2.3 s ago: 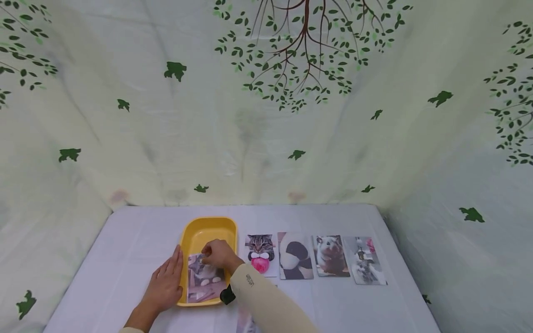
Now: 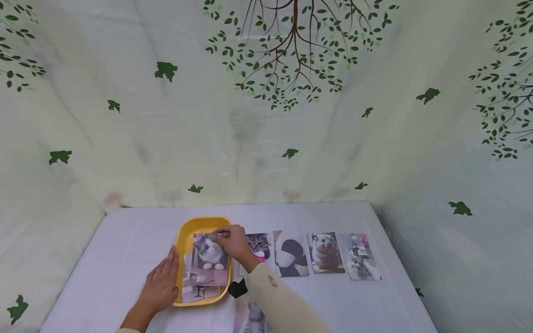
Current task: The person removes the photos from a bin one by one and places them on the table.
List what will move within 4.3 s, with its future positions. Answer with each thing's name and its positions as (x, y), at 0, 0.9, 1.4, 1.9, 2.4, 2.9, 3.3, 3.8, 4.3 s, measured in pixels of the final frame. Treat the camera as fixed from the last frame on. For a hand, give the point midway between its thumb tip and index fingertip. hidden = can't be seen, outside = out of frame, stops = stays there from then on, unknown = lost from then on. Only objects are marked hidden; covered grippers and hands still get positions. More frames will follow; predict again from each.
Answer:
photo of a gray and white cat: (209, 260) (289, 286) (296, 309) stops
pale photo of an animal on a chair: (200, 289) (200, 289) (200, 289) (200, 289) (200, 289) (200, 289) (200, 289) (198, 276) (195, 276)
right hand: (205, 236) (281, 258) (288, 284) (288, 286) (263, 267) (194, 252) (189, 254) (193, 257) (188, 259)

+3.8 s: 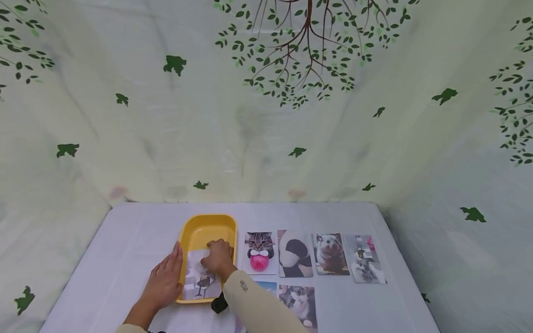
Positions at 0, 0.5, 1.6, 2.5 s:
pale photo of an animal on a chair: (202, 275) (200, 275) (267, 251) (344, 314)
right hand: (196, 253) (192, 256) (263, 224) (330, 284)

